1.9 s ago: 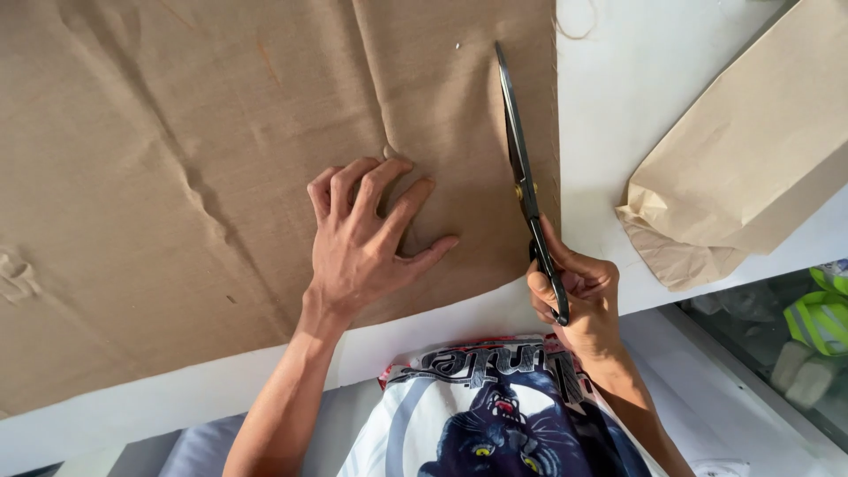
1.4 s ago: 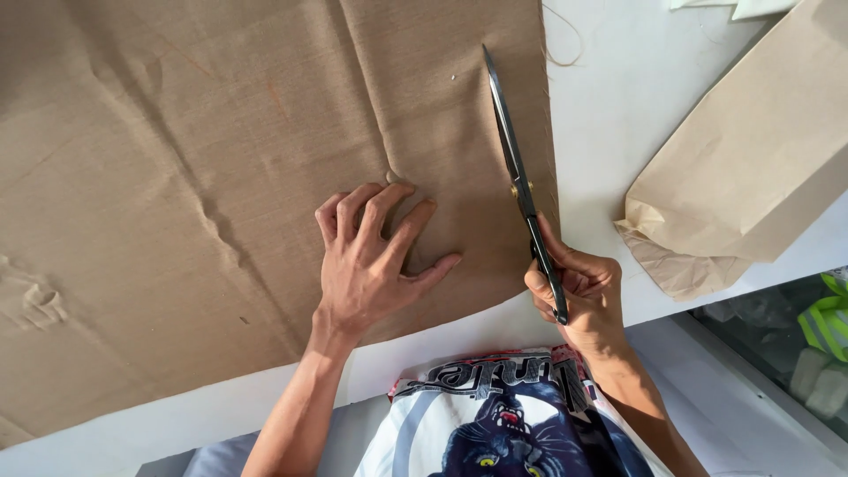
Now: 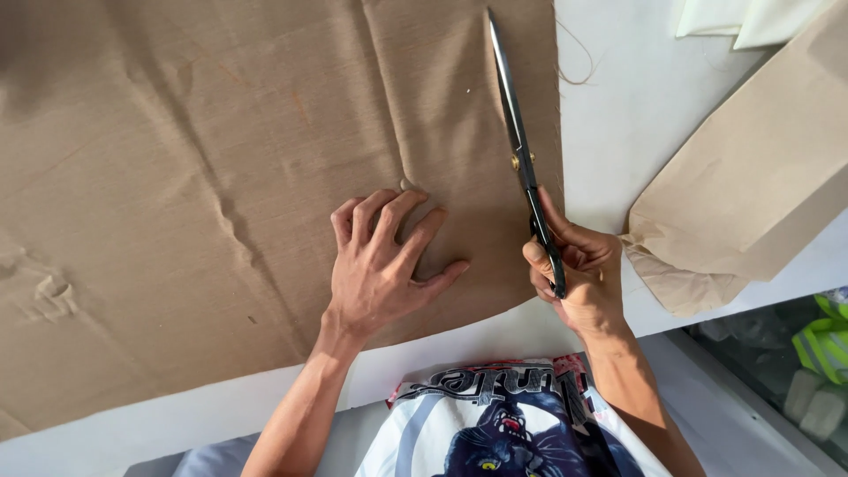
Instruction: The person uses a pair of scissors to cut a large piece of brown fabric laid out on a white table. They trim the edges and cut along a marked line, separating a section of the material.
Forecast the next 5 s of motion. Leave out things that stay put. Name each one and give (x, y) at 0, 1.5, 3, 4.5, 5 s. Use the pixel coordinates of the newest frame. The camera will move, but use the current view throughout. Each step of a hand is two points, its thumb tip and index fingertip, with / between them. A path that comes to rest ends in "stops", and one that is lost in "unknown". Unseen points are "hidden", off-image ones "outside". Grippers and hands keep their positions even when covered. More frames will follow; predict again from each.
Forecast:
black tailor's scissors: (525, 164) (810, 175) (784, 75) outside outside
narrow brown fabric strip: hidden (571, 105) (577, 93) (550, 97) (550, 106)
left hand: (469, 253)/(439, 216) (588, 170)/(604, 144) (582, 154)/(560, 127) (545, 119)/(563, 104) (549, 117)/(563, 108)
right hand: (528, 256)/(542, 190) (827, 277)/(829, 194) outside/(823, 67) outside outside

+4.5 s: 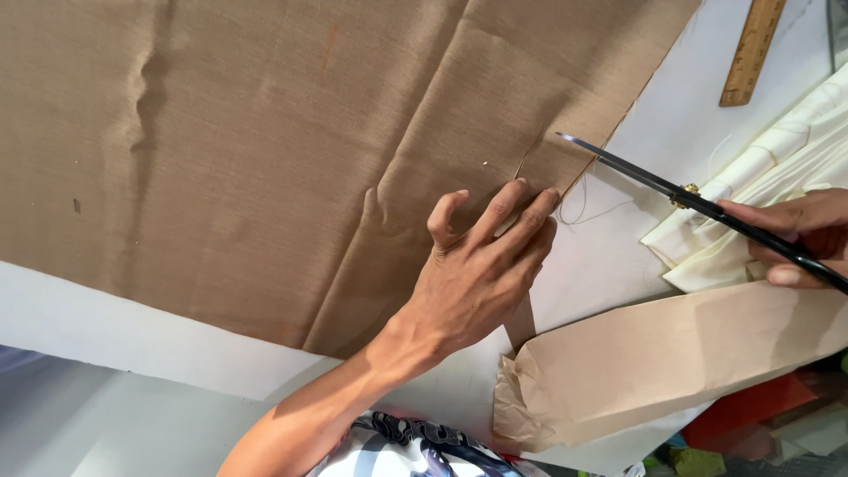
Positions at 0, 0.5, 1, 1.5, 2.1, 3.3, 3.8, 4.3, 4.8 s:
black tailor's scissors: (692, 200) (683, 202) (678, 199) (680, 199) (679, 197) (664, 248) (654, 195) stops
left hand: (519, 231)/(540, 231) (524, 233)/(538, 234) (526, 234)/(540, 235) (529, 246)/(551, 227) (530, 249)/(553, 228) (399, 360)/(412, 352) (475, 237)/(473, 191) stops
right hand: (764, 279)/(717, 202) (755, 278)/(709, 203) (752, 275)/(706, 202) (752, 274)/(708, 199) (753, 270)/(707, 203) (694, 326)/(687, 256) (717, 271)/(689, 203) (725, 275)/(691, 193) (725, 273)/(690, 191)

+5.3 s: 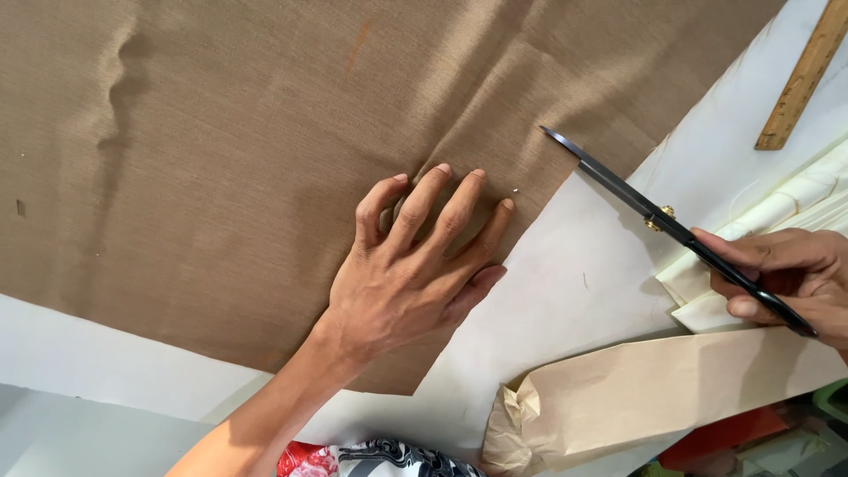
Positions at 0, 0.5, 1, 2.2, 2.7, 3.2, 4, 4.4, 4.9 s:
black tailor's scissors: (666, 223) (658, 217) (645, 209) (624, 191) (611, 183) (598, 172) (587, 177) stops
left hand: (503, 263)/(504, 205) (500, 263)/(503, 204) (496, 262)/(502, 205) (487, 254)/(496, 206) (488, 254)/(494, 205) (484, 253)/(493, 205) (474, 250)/(485, 207) stops
right hand: (724, 307)/(700, 226) (714, 305)/(693, 220) (700, 298)/(680, 213) (679, 281)/(659, 193) (668, 277)/(650, 186) (658, 268)/(634, 175) (639, 271)/(619, 177) (640, 266)/(616, 168) (640, 268)/(618, 175)

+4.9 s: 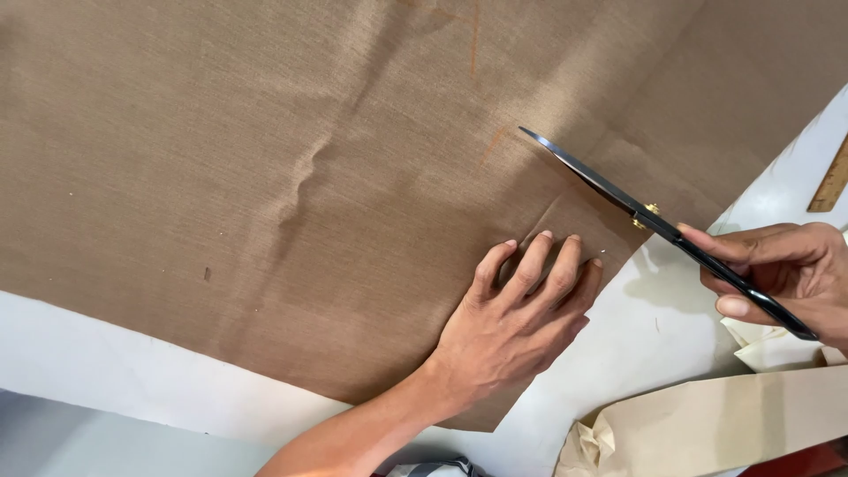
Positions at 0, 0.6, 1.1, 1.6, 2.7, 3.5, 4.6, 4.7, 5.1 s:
black tailor's scissors: (655, 223) (655, 223) (654, 221) (656, 218) (655, 213) (634, 218) (610, 238) (607, 238) (591, 248)
large brown fabric sheet: (398, 175) (398, 175) (398, 175) (398, 175) (398, 175) (390, 168) (376, 158) stops
right hand: (715, 310)/(688, 226) (712, 305)/(685, 223) (713, 303)/(684, 221) (714, 304)/(685, 223) (715, 297)/(687, 213) (687, 308)/(667, 220) (650, 331)/(639, 242) (647, 331)/(636, 241) (626, 342)/(622, 254)

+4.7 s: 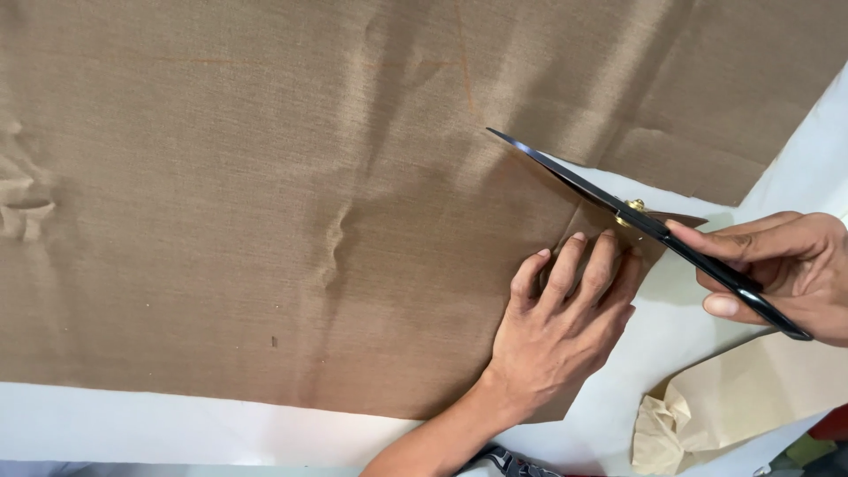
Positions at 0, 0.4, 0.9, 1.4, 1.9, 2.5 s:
black tailor's scissors: (641, 221) (625, 234) (606, 246) (610, 240) (595, 247) (573, 262)
large brown fabric sheet: (391, 199) (388, 202) (380, 196) (372, 189) (361, 175) (354, 165)
left hand: (626, 295)/(634, 255) (624, 296)/(637, 257) (621, 295)/(630, 265) (573, 313)/(566, 297) (471, 250)/(471, 232) (474, 251)/(469, 236)
right hand: (702, 309)/(673, 220) (681, 324)/(660, 235) (653, 339)/(645, 253) (657, 331)/(644, 247) (634, 340)/(627, 255) (599, 356)/(601, 275)

